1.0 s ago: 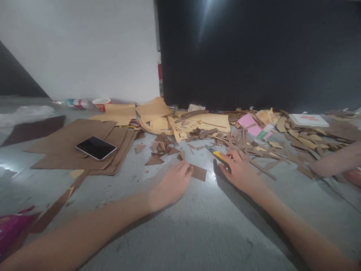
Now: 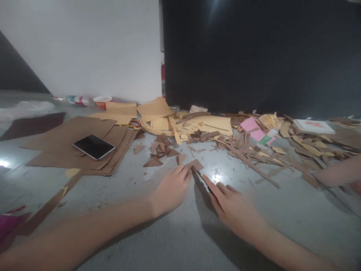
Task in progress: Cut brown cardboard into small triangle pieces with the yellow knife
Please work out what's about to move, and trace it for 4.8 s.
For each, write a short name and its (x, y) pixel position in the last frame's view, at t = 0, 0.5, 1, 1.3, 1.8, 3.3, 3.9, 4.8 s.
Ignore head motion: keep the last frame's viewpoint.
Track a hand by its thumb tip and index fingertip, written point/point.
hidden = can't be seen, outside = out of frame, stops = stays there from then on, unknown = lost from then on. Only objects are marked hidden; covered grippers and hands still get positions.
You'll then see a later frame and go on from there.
yellow utility knife: (204, 178) (200, 178) (198, 176) (199, 178) (201, 178) (229, 165) stops
small brown cardboard piece: (194, 166) (195, 166) (195, 166) (196, 166) (195, 166) (203, 177) (206, 173) (199, 182)
left hand: (184, 184)/(193, 175) (184, 184)/(193, 173) (185, 185)/(194, 175) (184, 185)/(194, 175) (186, 183)/(194, 175) (189, 189)/(200, 185) (190, 190)/(200, 186) (199, 180)/(200, 178)
right hand: (212, 194)/(202, 177) (211, 197)/(200, 178) (204, 191)/(198, 175) (205, 190)/(198, 174) (207, 190)/(199, 175) (207, 175)/(211, 182) (207, 173)/(215, 181) (203, 181)/(203, 187)

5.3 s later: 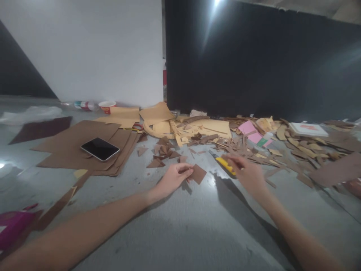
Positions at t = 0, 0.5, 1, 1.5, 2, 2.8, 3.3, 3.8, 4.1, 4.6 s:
small brown cardboard piece: (197, 174) (197, 179) (191, 176) (195, 176) (197, 178) (201, 182) (200, 182) (202, 182) (202, 181) (178, 156)
small brown cardboard square: hidden hidden (209, 181) (206, 177) (208, 178) (207, 183) (206, 181) (206, 181) (205, 181) (183, 156)
left hand: (195, 170)/(195, 170) (197, 174)/(197, 170) (193, 178)/(191, 174) (191, 178)/(193, 180) (189, 180)/(198, 183) (205, 181)/(202, 178) (204, 177)/(202, 187) (204, 175)/(201, 188) (202, 177)/(198, 188) (179, 155)/(175, 164)
right hand: (230, 161)/(227, 160) (206, 182)/(198, 176) (212, 179)/(203, 176) (208, 174)/(207, 171) (209, 173)/(209, 180) (206, 177)/(207, 178) (205, 177)/(206, 186) (204, 180)/(203, 182) (204, 179)/(204, 185) (209, 176)/(206, 179)

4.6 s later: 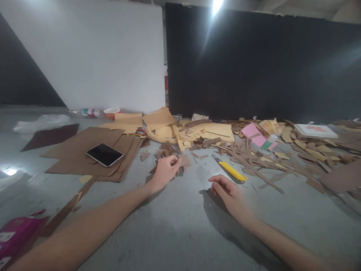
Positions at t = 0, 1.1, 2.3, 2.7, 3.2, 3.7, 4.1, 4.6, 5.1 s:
small brown cardboard piece: (180, 160) (162, 146) (188, 162) (190, 164) (191, 168) (190, 166) stops
small brown cardboard square: (186, 161) (175, 161) (175, 161) (175, 161) (175, 161) (175, 161) (175, 161) (175, 161) hidden
left hand: (182, 159)/(178, 169) (165, 147)/(164, 156) (190, 161)/(186, 172) (193, 165)/(187, 175) (196, 169)/(192, 176) (195, 167)/(194, 175) (195, 167)/(195, 174) (195, 168)/(193, 175) (193, 165)/(190, 174)
right hand: (213, 181)/(210, 184) (214, 183)/(210, 184) (192, 166)/(192, 169) (193, 165)/(195, 170) (193, 166)/(195, 167) (193, 165)/(193, 163) (194, 164)/(192, 164) (194, 166)/(196, 167) (193, 166)/(194, 169)

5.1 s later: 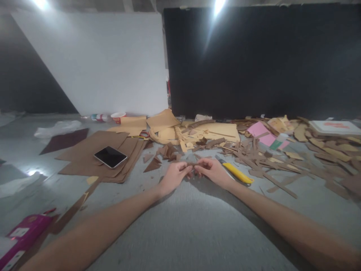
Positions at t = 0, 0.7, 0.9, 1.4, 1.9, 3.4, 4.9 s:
right hand: (194, 167)/(196, 170) (194, 168)/(197, 173) (194, 168)/(198, 173) (193, 168)/(198, 173) (194, 167)/(198, 172) (202, 172)/(196, 172) (196, 168)/(198, 176)

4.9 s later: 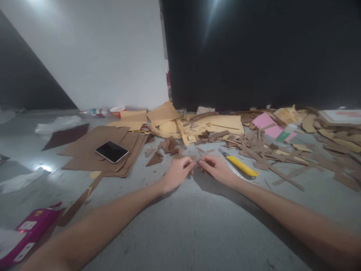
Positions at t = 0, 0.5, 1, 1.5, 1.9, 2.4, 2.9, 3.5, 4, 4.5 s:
yellow utility knife: (241, 166) (241, 166) (241, 166) (239, 163) (238, 160) (230, 171) (226, 173) (227, 175) (229, 174) (231, 175)
small brown cardboard piece: (196, 164) (196, 166) (198, 169) (198, 171) (200, 175) (201, 175) (203, 178) stops
left hand: (197, 162)/(193, 172) (198, 163)/(193, 172) (197, 171)/(196, 172) (195, 174)/(205, 174) (199, 175)/(208, 180) (200, 177)/(205, 176) (201, 180)/(205, 181) (200, 181)/(205, 182) (203, 182)/(205, 183) (203, 181)/(205, 183)
right hand: (198, 161)/(201, 169) (199, 162)/(202, 170) (197, 168)/(201, 170) (217, 159)/(218, 155) (238, 162)/(235, 161) (235, 169)/(228, 170) (229, 171)/(224, 174) (226, 175)/(222, 177) (228, 175)/(224, 177) (233, 174)/(231, 178)

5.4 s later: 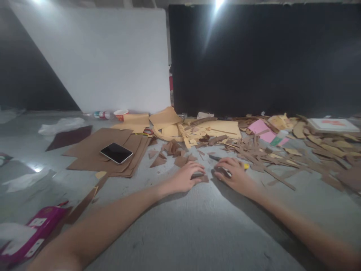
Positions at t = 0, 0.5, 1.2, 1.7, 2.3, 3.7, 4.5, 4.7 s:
small brown cardboard piece: (202, 178) (200, 175) (201, 173) (195, 171) (199, 173) stops
left hand: (203, 181)/(207, 176) (200, 176)/(202, 172) (202, 169)/(195, 179) (198, 164)/(190, 173) (201, 168)/(195, 177) (201, 175)/(195, 180) (205, 173)/(201, 180) (204, 169)/(200, 177)
right hand: (216, 172)/(215, 169) (200, 175)/(204, 177) (204, 171)/(205, 176) (205, 173)/(207, 179) (203, 172)/(203, 177) (205, 177)/(209, 180) (206, 170)/(209, 177) (206, 171)/(209, 176)

